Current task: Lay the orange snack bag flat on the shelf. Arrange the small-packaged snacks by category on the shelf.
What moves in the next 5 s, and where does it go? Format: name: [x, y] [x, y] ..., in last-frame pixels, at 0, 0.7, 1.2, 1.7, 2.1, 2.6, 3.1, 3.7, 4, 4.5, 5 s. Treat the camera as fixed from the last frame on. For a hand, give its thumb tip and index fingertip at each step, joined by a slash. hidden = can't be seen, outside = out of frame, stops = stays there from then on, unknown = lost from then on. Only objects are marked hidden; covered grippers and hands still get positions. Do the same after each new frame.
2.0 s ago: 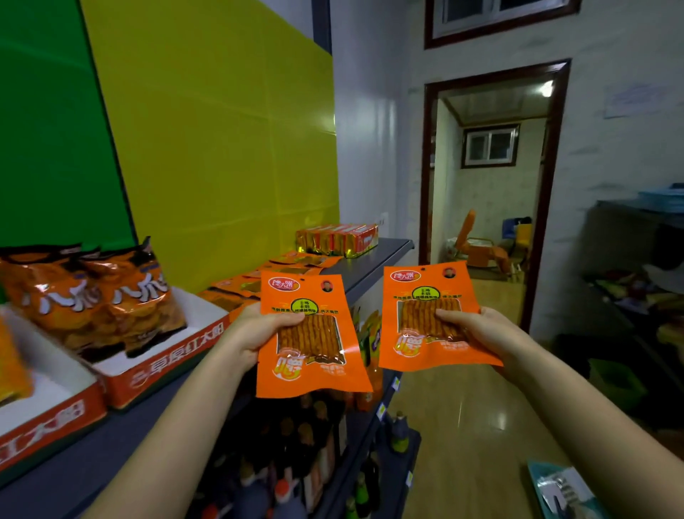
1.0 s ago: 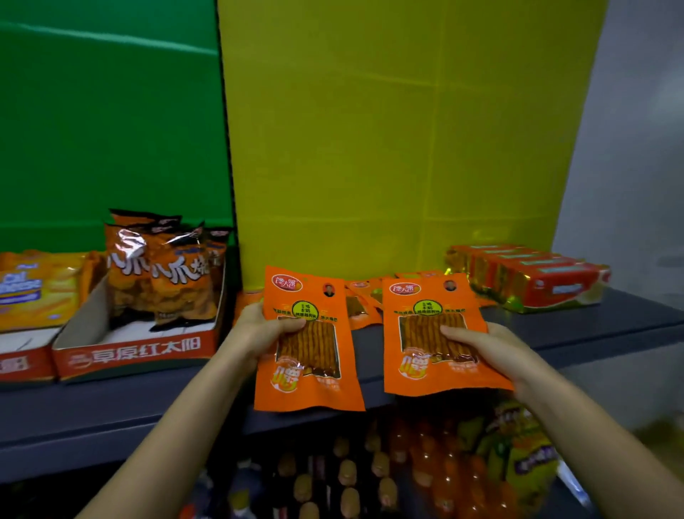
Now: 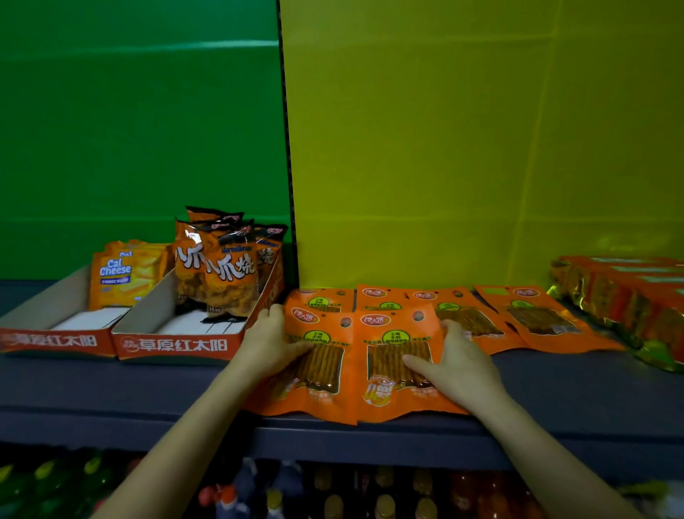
left hand: [315, 339]/[287, 304] [250, 329]/[240, 328] outside outside outside outside outside outside outside outside outside
right hand: [400, 349]/[439, 316] [347, 320]/[348, 299] outside outside outside outside outside outside outside outside outside

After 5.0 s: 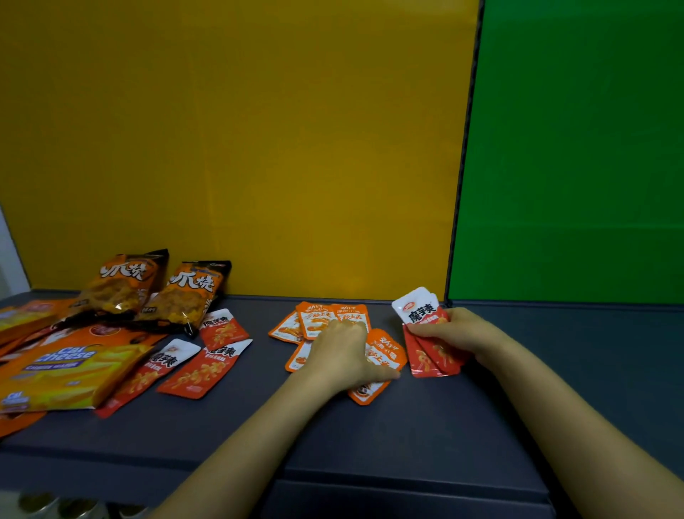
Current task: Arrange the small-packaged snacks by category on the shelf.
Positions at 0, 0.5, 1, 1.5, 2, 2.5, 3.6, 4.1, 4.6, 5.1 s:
small red and white snack packet: [430, 330] [439, 322] [434, 326] [443, 319] [678, 319] outside outside outside outside outside
small red and white snack packet: [420, 342] [424, 334] [420, 336] [429, 332] [652, 334] outside outside stops
small orange and white snack packet: [376, 367] [318, 311] [330, 320] [338, 292] [496, 287] [616, 305] [635, 304] [631, 305] [634, 305] [619, 294]
small orange and white snack packet: [317, 319] [330, 321] [343, 323] [359, 313] [524, 297] [639, 325] [660, 314] [651, 316] [657, 315] [643, 309]
left hand: [398, 366]/[363, 335] [330, 306]/[308, 299] [344, 325]/[301, 298] [353, 296]/[347, 295] [515, 286]/[502, 286] [632, 310]/[620, 306] [648, 302]/[642, 300] [642, 304]/[636, 301] [646, 302]/[639, 301] [627, 285]/[625, 287]
right hand: [406, 329]/[415, 332] [413, 313]/[417, 318] [410, 318]/[414, 319] [419, 311]/[425, 310] [643, 309]/[642, 308] outside outside outside outside [633, 292]/[635, 299]

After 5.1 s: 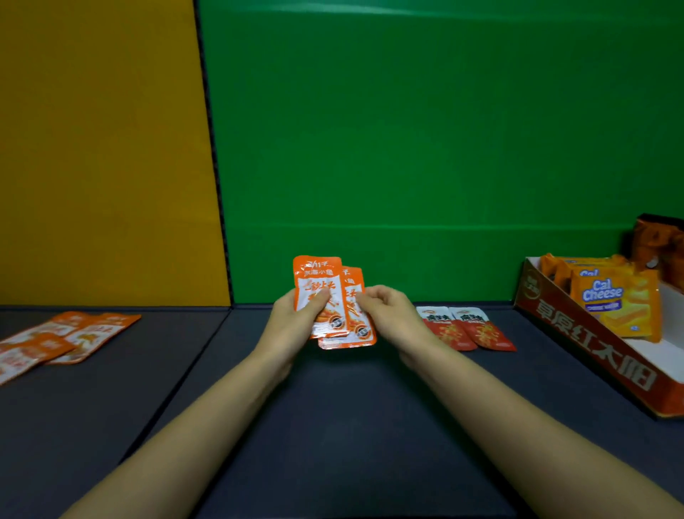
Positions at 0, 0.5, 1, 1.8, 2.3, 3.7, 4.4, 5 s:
small orange and white snack packet: [320, 296] [289, 321] [301, 328] stops
small orange and white snack packet: [352, 310] [338, 314] [340, 323] stops
small orange and white snack packet: [24, 360] [24, 360] [24, 360] [24, 360] [24, 360] [40, 316] [78, 320] [5, 320]
small orange and white snack packet: [94, 336] [94, 336] [94, 336] [94, 336] [94, 336] [97, 338] [113, 327] [84, 308]
small orange and white snack packet: [48, 327] [48, 327] [48, 327] [48, 327] [48, 327] [48, 327] [39, 349] outside
left hand: [329, 287]/[332, 290] [291, 311]/[283, 318] [307, 315]/[274, 326] [268, 298]/[251, 299] [81, 352]/[78, 350] [19, 319]/[27, 318] [61, 345]/[64, 330] [5, 324]/[1, 313]
right hand: [352, 293]/[351, 300] [349, 301]/[354, 314] [352, 308]/[355, 313] [330, 295]/[337, 290] [139, 340]/[142, 327] [73, 321]/[109, 334] [69, 337]/[132, 319] [81, 301]/[79, 306]

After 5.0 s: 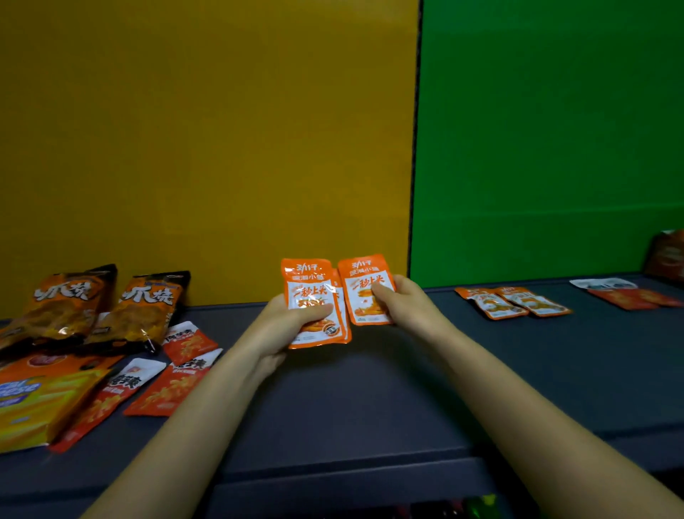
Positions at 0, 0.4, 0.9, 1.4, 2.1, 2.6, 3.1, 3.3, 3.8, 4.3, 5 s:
small orange and white snack packet: [313, 303] [451, 298] [503, 300] [502, 308] [512, 311] [532, 322] [512, 330] [509, 340] [511, 341] hidden hidden
small orange and white snack packet: [368, 290] [529, 289] [577, 287] [558, 293] [565, 297] stops
small orange and white snack packet: [340, 310] [502, 302] [560, 301] [555, 307] [564, 311] [586, 310] [578, 329] [575, 333] [568, 338] [587, 338] [587, 338]
left hand: [337, 303]/[331, 294] [490, 299]/[485, 290] [549, 299]/[544, 294] [547, 303]/[537, 296] [558, 307]/[548, 301] [563, 303]/[573, 311] [537, 311]/[532, 333] [532, 320]/[512, 338] [543, 324]/[500, 340] [447, 350]/[426, 361] outside
right hand: [368, 284]/[363, 288] [537, 282]/[535, 289] [589, 281]/[583, 290] [573, 285]/[574, 293] [564, 269]/[563, 285] [577, 286]/[594, 307] [579, 303]/[592, 319] [576, 310]/[601, 326] [576, 310]/[583, 321] [508, 325]/[488, 317] [162, 451]/[161, 434]

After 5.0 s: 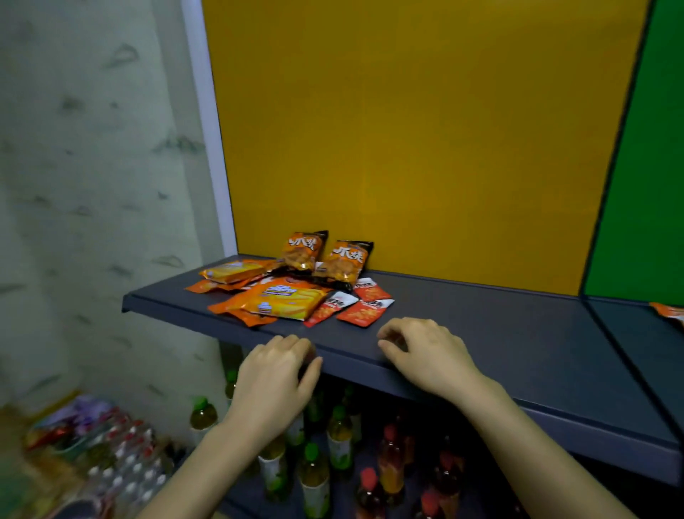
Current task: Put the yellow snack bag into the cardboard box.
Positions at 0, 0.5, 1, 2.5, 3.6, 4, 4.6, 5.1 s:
yellow Cal Cheese wafer pack: [235, 271] [235, 271] [235, 271] [253, 244] outside hidden hidden hidden
yellow Cal Cheese wafer pack: [283, 300] [283, 300] [283, 300] [317, 275] hidden hidden hidden hidden
left hand: [320, 358]/[308, 369] [245, 312]/[244, 322] [220, 265]/[219, 268] [253, 230]/[256, 237] outside unknown
right hand: [377, 331]/[372, 326] [298, 291]/[307, 287] [279, 312]/[298, 282] [342, 255]/[344, 268] unknown

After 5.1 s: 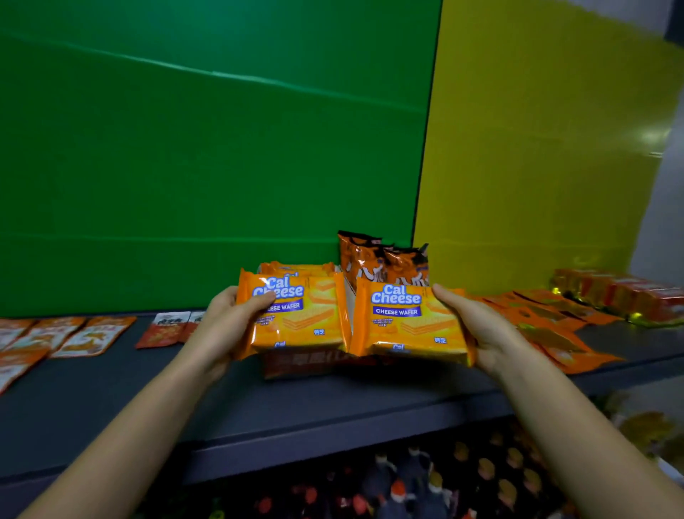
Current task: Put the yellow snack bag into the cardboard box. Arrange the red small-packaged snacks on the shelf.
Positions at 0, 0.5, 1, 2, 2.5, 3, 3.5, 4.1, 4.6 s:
yellow Cal Cheese wafer pack: [294, 311] [292, 285] [306, 281] [313, 279] [313, 279] [313, 279] hidden hidden hidden
yellow Cal Cheese wafer pack: [411, 320] [365, 279] [359, 270] [326, 294] [326, 303] [326, 303] hidden hidden hidden
left hand: [276, 292]/[272, 290] [275, 273]/[265, 270] [292, 276]/[283, 270] [253, 276]/[253, 272] [254, 287]/[250, 281] [153, 350]/[145, 348] outside unknown
right hand: [424, 285]/[417, 298] [376, 256]/[374, 268] [361, 249]/[359, 257] [325, 280]/[327, 274] [320, 296]/[318, 279] [217, 316]/[203, 300] outside unknown

